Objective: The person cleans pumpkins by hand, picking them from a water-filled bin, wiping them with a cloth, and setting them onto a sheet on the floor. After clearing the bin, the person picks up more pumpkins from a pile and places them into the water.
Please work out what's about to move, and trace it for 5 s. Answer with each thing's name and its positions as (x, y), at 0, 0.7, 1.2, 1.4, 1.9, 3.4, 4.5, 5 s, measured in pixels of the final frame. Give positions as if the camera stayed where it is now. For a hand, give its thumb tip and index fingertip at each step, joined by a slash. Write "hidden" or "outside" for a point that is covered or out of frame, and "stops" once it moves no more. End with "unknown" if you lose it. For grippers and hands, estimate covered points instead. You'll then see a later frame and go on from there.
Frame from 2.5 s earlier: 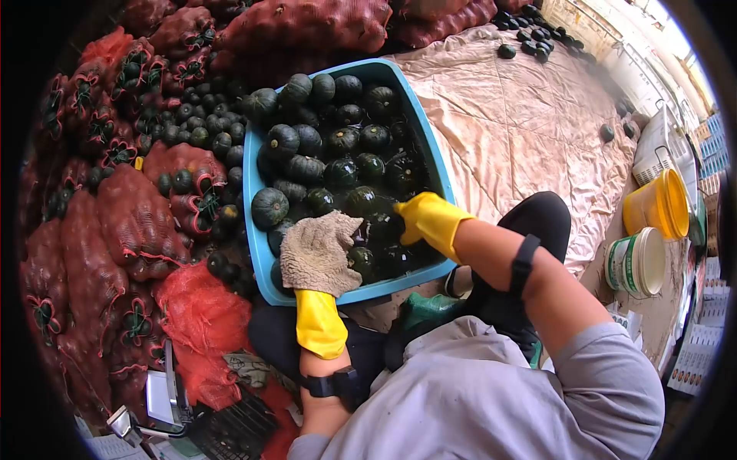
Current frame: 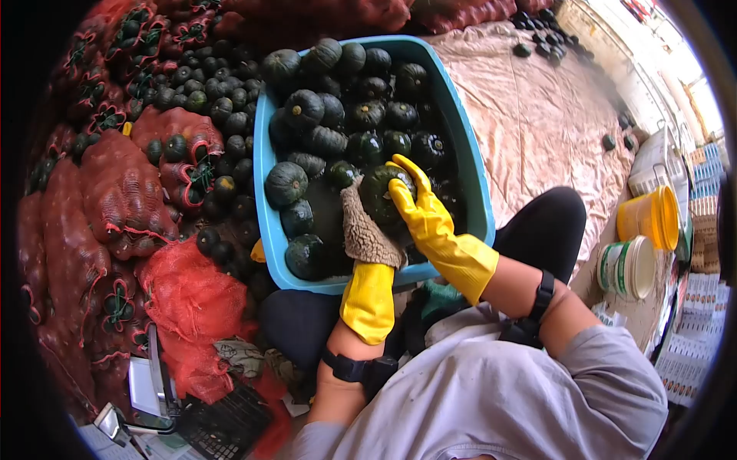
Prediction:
beige fluffy cloth: (366, 233) (353, 228) (367, 234) (348, 229) (362, 222) (363, 219) (362, 236) (373, 225)
dark green pumpkin: (386, 194) (388, 215) (386, 201) (384, 216) (407, 227) hidden hidden hidden
small dark green pumpkin: hidden hidden hidden hidden hidden (386, 229) (383, 211) (394, 209)
left hand: (362, 189)/(378, 180) (384, 203)/(376, 192) (359, 184)/(380, 182) (360, 190)/(370, 188) (372, 187)/(384, 184) (409, 210)/(393, 200) (388, 203)/(374, 191) (411, 204)/(397, 189)
right hand: (395, 187)/(396, 160) (385, 224)/(388, 182) (380, 208)/(392, 175) (382, 221)/(384, 177) (422, 195)/(389, 204) (375, 218)/(376, 196) (388, 208)/(384, 187) (381, 229)/(399, 176)

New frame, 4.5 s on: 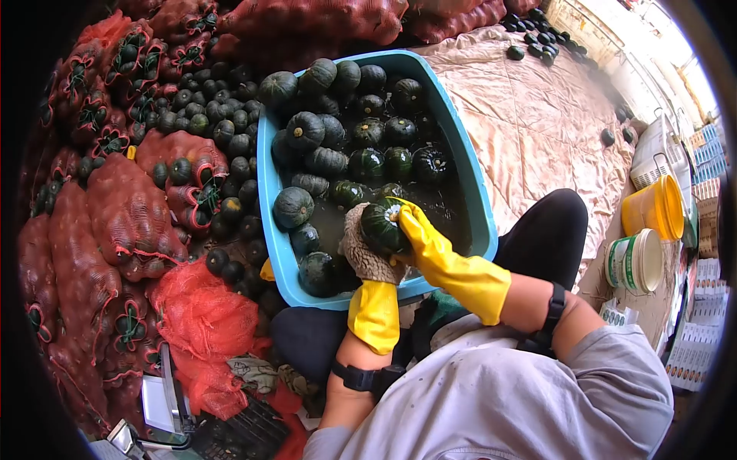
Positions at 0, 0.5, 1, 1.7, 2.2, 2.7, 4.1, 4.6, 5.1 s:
beige fluffy cloth: (367, 252) (377, 241) (394, 229) (328, 259) (335, 246) (333, 244) (361, 228) (350, 237) (361, 243)
small dark green pumpkin: (386, 227) (396, 224) (613, 173) hidden hidden hidden hidden hidden hidden
dark green pumpkin: hidden hidden hidden hidden hidden (402, 217) (389, 211) (388, 232) (381, 209)
left hand: (391, 219)/(377, 208) (412, 219)/(398, 205) (371, 201)/(402, 212) (355, 254)/(345, 236) (372, 273)/(351, 237) (361, 270)/(357, 242) (416, 213)/(393, 195) (407, 233)/(379, 200) (380, 208)/(366, 193)
right hand: (390, 224)/(386, 204) (385, 244)/(400, 192) (631, 167)/(618, 156) (427, 220)/(424, 186) (401, 239)/(394, 212) (398, 210)/(388, 205) (382, 219)/(377, 191) (389, 237)/(377, 199) (381, 218)/(385, 189)

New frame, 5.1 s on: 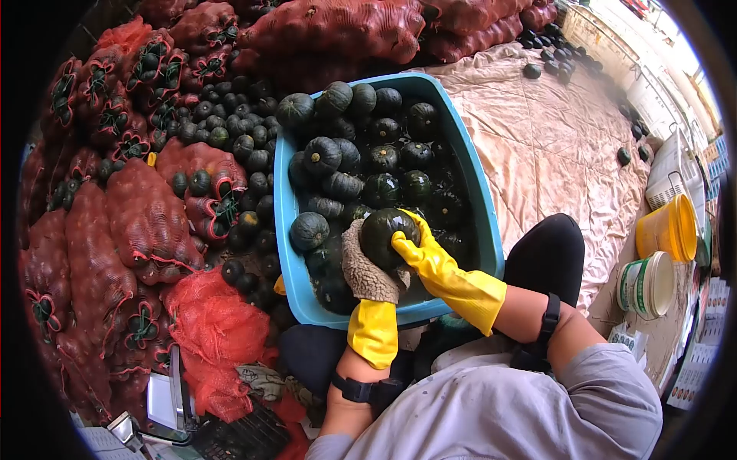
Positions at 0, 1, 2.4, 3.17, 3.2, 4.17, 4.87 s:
beige fluffy cloth: (368, 269) (363, 260) (368, 261) (370, 265) (370, 265) (359, 255) (389, 268)
dark green pumpkin: (389, 237) (554, 45) hidden hidden hidden hidden hidden
dark green pumpkin: hidden hidden (416, 234) (412, 239) (411, 240) (576, 98) hidden
left hand: (388, 237)/(376, 220) (386, 239)/(386, 236) (415, 241)/(395, 209) (386, 237)/(384, 226) (386, 237)/(384, 227) (371, 256)/(370, 244) (387, 227)/(410, 215)
right hand: (389, 246)/(395, 216) (469, 158)/(461, 136) (396, 240)/(391, 211) (408, 255)/(413, 222) (407, 262)/(411, 219) (449, 277)/(438, 241) (393, 237)/(409, 202)

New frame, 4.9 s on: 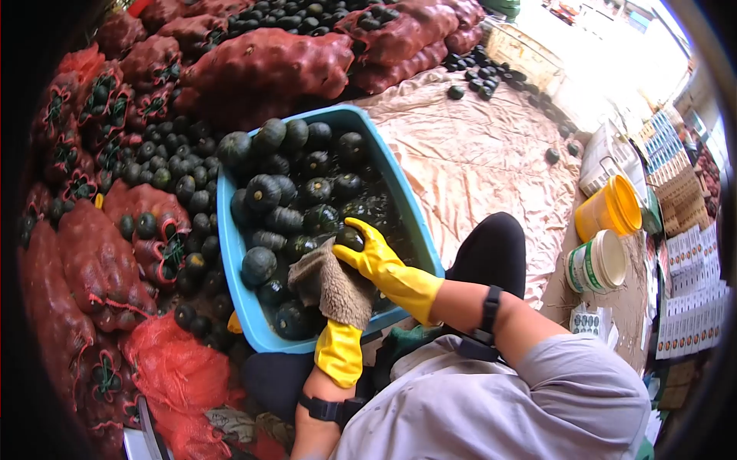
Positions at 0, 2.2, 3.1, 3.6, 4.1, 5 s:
beige fluffy cloth: (335, 286) (296, 283) (311, 283) stops
dark green pumpkin: (350, 244) (502, 91) hidden hidden hidden hidden
dark green pumpkin: hidden hidden hidden (353, 270) (335, 269) (339, 262)
left hand: (328, 248)/(348, 235) (318, 261)/(312, 267) (321, 277)/(320, 273) (338, 254)/(346, 244) (334, 251)/(333, 237) (327, 259)/(321, 250)
right hand: (334, 257)/(345, 224) (396, 243)/(391, 231) (367, 301)/(363, 284) (339, 266)/(348, 239) (333, 266)/(331, 237) (340, 273)/(341, 241)

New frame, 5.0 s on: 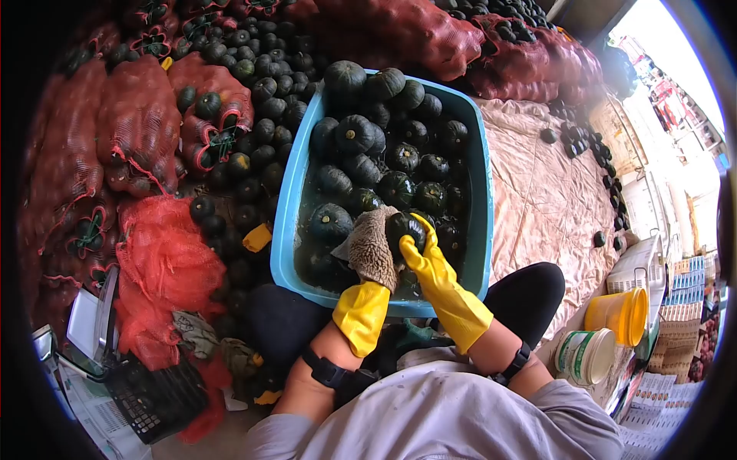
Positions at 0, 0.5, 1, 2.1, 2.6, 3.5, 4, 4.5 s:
beige fluffy cloth: (370, 245) (381, 248) (369, 240) (390, 254) (366, 232) (408, 238) (353, 238) (357, 232)
dark green pumpkin: (405, 236) (412, 236) (438, 241) (414, 226) (464, 226) (687, 251) hidden hidden
left hand: (397, 228)/(395, 216) (404, 227)/(401, 212) (377, 207)/(395, 219) (434, 248)/(436, 229) (398, 229)/(402, 213) (446, 263)/(433, 238) (380, 258)/(380, 226) (372, 240)/(364, 221)
right hand: (401, 247)/(415, 217) (408, 231)/(423, 208) (467, 230)/(425, 225) (404, 229)/(417, 200) (486, 211)/(456, 199) (662, 216)/(653, 209) (386, 286)/(393, 255) (424, 249)/(417, 232)

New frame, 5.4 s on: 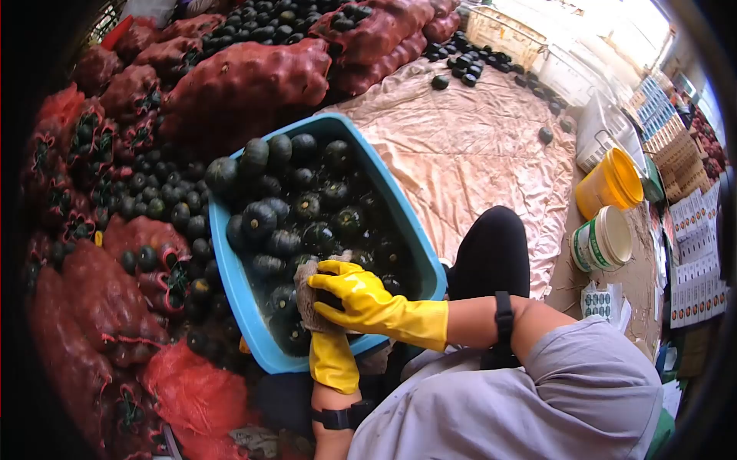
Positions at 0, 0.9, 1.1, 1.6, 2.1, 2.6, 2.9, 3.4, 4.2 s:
beige fluffy cloth: (313, 297) (307, 304) (312, 307) (281, 314) (316, 296) (324, 304) (336, 304) (331, 305) (325, 305)
dark green pumpkin: (330, 298) (332, 282) (335, 285) (467, 107) hidden hidden hidden hidden hidden
dark green pumpkin: hidden hidden hidden hidden hidden (334, 294) (338, 295) (342, 278) (348, 288)
left hand: (325, 277)/(335, 264) (311, 272)/(313, 264) (316, 268)/(324, 264) (292, 278)/(306, 282) (332, 298)/(322, 291) (324, 278)/(326, 265) (328, 272)/(340, 261) (328, 271)/(334, 264) (345, 284)/(328, 271)
right hand: (322, 301)/(314, 276) (333, 290)/(327, 259) (334, 294)/(339, 254) (446, 144)/(434, 140) (391, 279)/(369, 253) (326, 297)/(326, 268) (333, 291)/(324, 266) (341, 281)/(338, 249) (347, 305)/(336, 271)

